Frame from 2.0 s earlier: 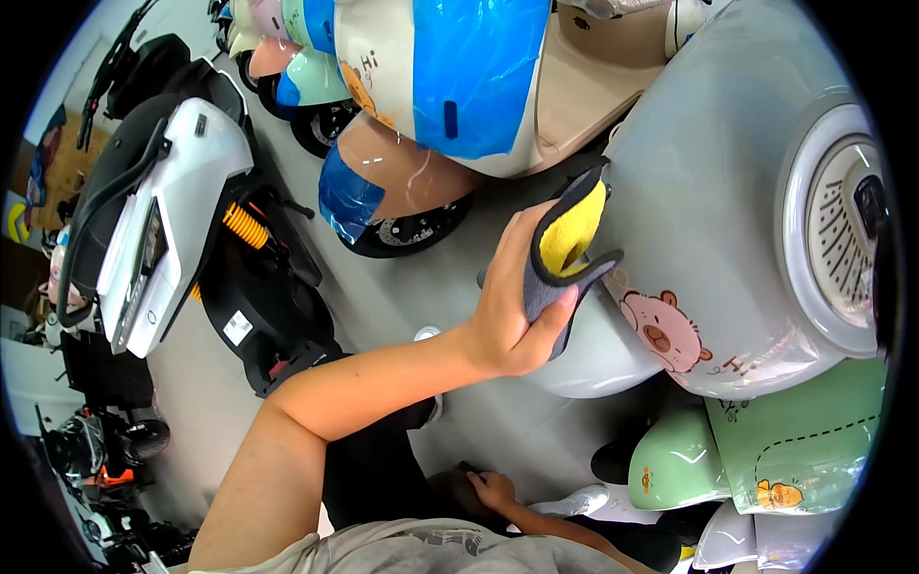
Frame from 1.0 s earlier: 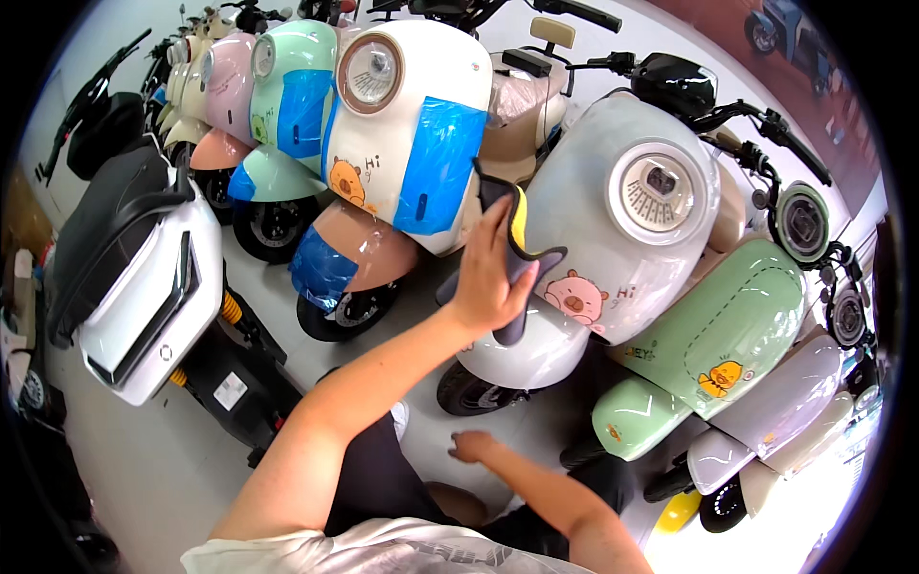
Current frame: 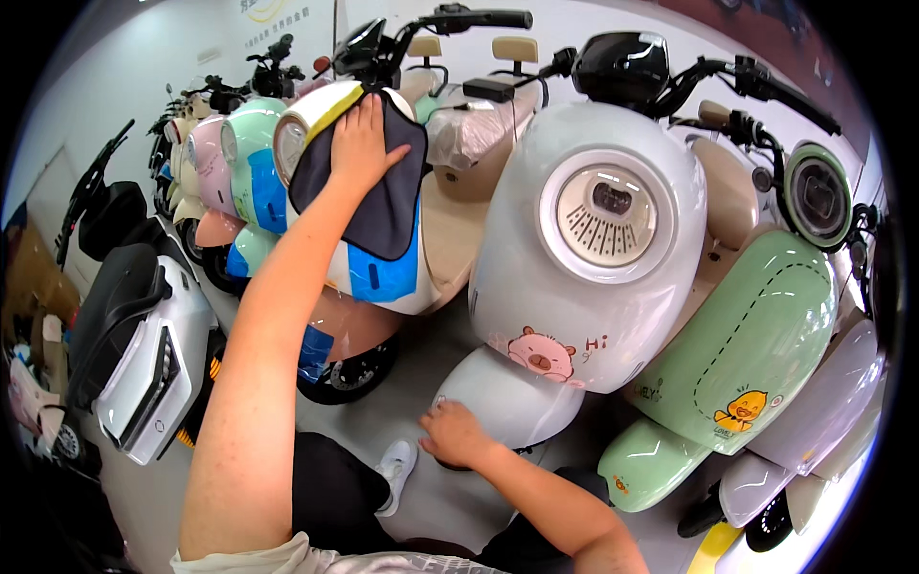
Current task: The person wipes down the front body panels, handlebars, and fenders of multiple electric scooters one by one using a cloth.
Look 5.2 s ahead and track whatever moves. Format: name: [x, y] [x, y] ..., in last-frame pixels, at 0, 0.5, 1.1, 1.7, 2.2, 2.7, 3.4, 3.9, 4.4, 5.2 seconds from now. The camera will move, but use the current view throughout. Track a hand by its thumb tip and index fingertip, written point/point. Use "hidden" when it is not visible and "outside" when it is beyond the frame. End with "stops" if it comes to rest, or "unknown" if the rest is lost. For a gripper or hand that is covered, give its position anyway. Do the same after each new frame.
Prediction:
gray and yellow cleaning cloth: [366, 172] [372, 137] [343, 127] [355, 129] [352, 132] [259, 155] [265, 186] [291, 266] [322, 257] [361, 278]
left hand: [405, 146]/[375, 94] [405, 98]/[350, 84] [338, 63]/[326, 69] [363, 70]/[345, 83] [331, 88]/[317, 94] [310, 106]/[298, 110] [290, 141]/[282, 145] [296, 209]/[288, 212] [313, 236]/[299, 241] [367, 269]/[322, 262]
right hand: [424, 445]/[431, 428] [442, 393]/[448, 373] [445, 402]/[453, 379] [450, 404]/[457, 381] [450, 400]/[458, 378] [450, 402]/[458, 380] [453, 402]/[459, 379] [449, 396]/[458, 376] stops

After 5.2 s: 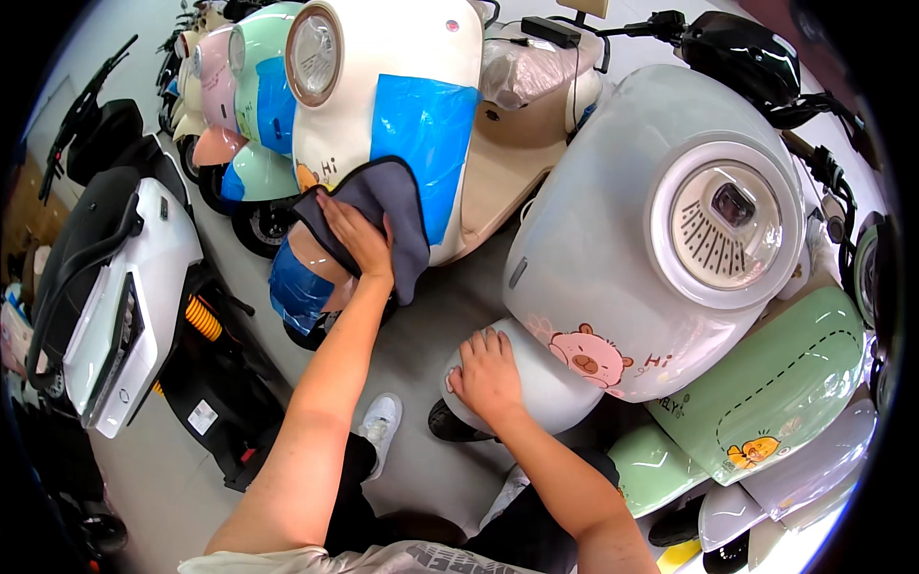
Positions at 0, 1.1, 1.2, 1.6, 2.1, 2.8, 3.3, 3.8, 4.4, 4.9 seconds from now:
gray and yellow cleaning cloth: [376, 218] [427, 84] [429, 78] [431, 59] outside [596, 1] outside outside outside outside
left hand: [385, 207]/[330, 194] [459, 52]/[404, 2] [457, 45]/outside [437, 14]/outside outside outside outside outside outside outside

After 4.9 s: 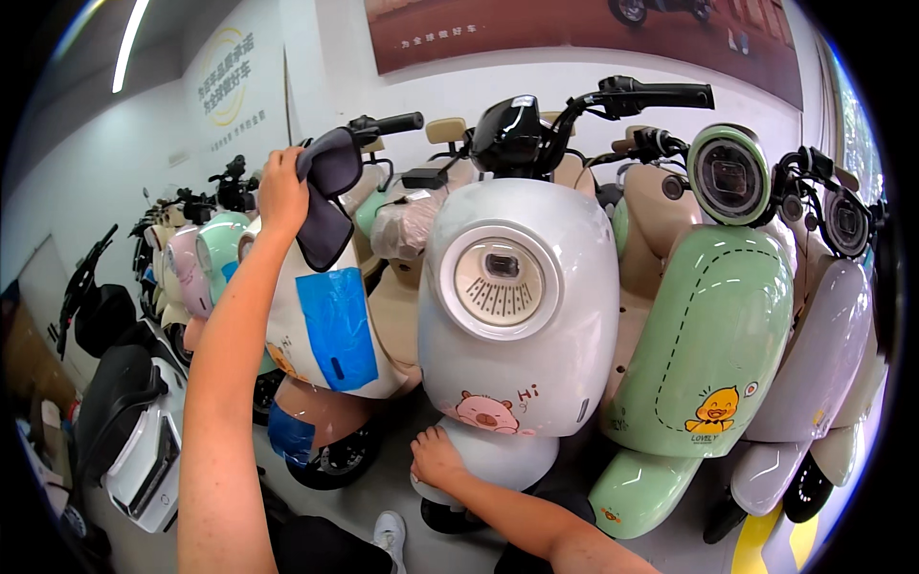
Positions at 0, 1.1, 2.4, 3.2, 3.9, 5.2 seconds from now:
gray and yellow cleaning cloth: [327, 194] [244, 227] [292, 201] [297, 186] [297, 175] hidden
left hand: [300, 170]/[300, 149] [207, 200]/[225, 198] [287, 176]/[270, 168] [318, 174]/[271, 161] [308, 148]/[251, 145] unknown

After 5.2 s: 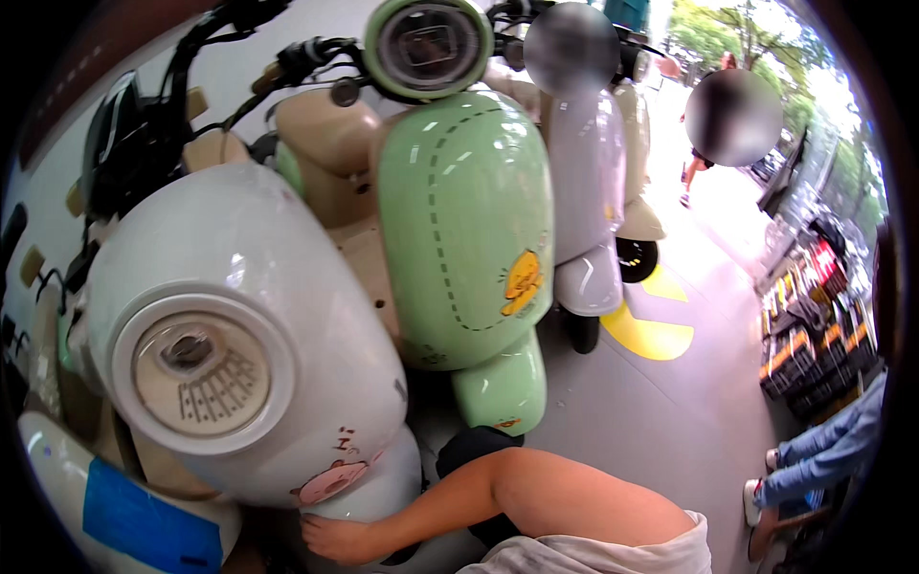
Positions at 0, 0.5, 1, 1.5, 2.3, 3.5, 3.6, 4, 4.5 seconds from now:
gray and yellow cleaning cloth: hidden hidden hidden hidden [116, 566] [171, 476] [208, 415] [188, 342] [180, 316]

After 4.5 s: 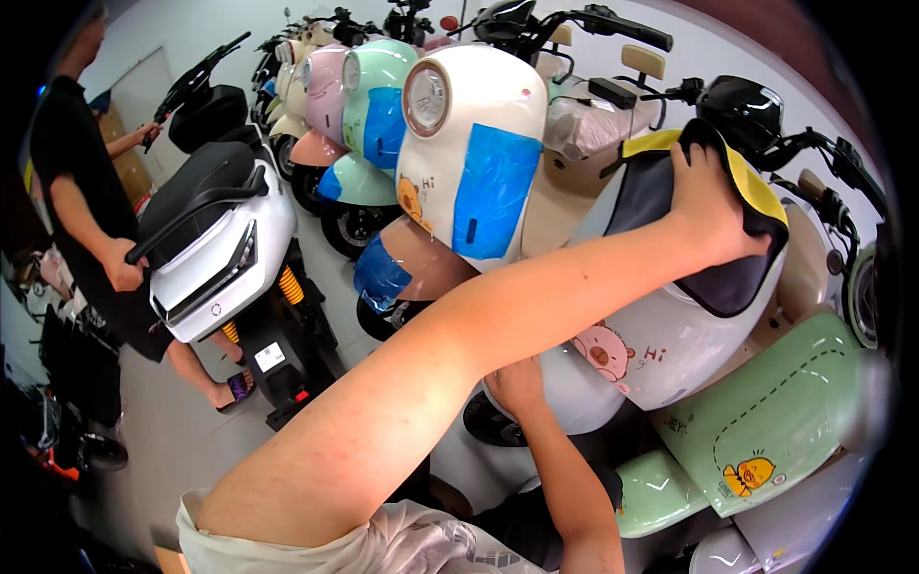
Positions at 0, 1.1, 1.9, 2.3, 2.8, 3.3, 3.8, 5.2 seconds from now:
gray and yellow cleaning cloth: [704, 212] [687, 216] [630, 232] [665, 161] [721, 187] [759, 222] [708, 366] [608, 259]
left hand: [757, 238]/[747, 174] [742, 254]/[734, 179] [664, 225]/[654, 199] [705, 134]/[684, 145] [779, 230]/[757, 182] [759, 302]/[770, 264] [709, 389]/[735, 368] [625, 294]/[616, 241]
right hand: [489, 370]/[495, 345] [489, 363]/[492, 343] [490, 366]/[494, 346] [482, 366]/[488, 356] [491, 368]/[498, 358] [479, 365]/[488, 339] [482, 365]/[491, 339] [495, 378]/[509, 358]

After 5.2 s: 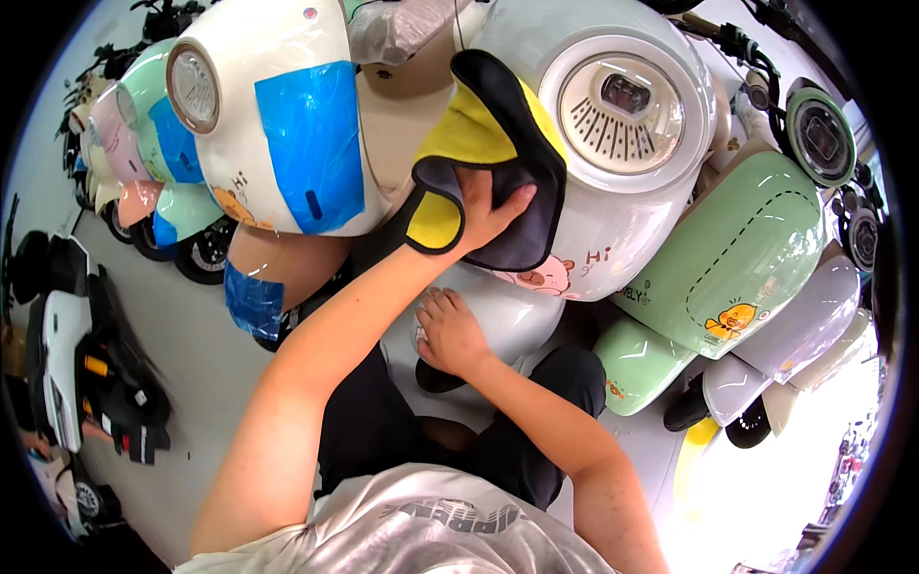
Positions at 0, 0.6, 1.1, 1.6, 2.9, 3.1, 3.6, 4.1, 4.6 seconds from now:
gray and yellow cleaning cloth: [491, 161] [492, 97] [450, 215] [447, 194] outside outside outside [698, 4] [750, 23]
left hand: [529, 194]/[494, 136] [489, 33]/[492, 34] [455, 195]/[459, 200] [456, 191]/[455, 178] outside outside outside outside/[729, 1] unknown
right hand: [423, 339]/[425, 311] [419, 343]/[421, 314] [436, 331]/[431, 314] [617, 266]/[658, 251] [611, 249]/[666, 237] [606, 248]/[659, 234] [610, 249]/[660, 236] [612, 245]/[657, 234] [605, 240]/[653, 231]

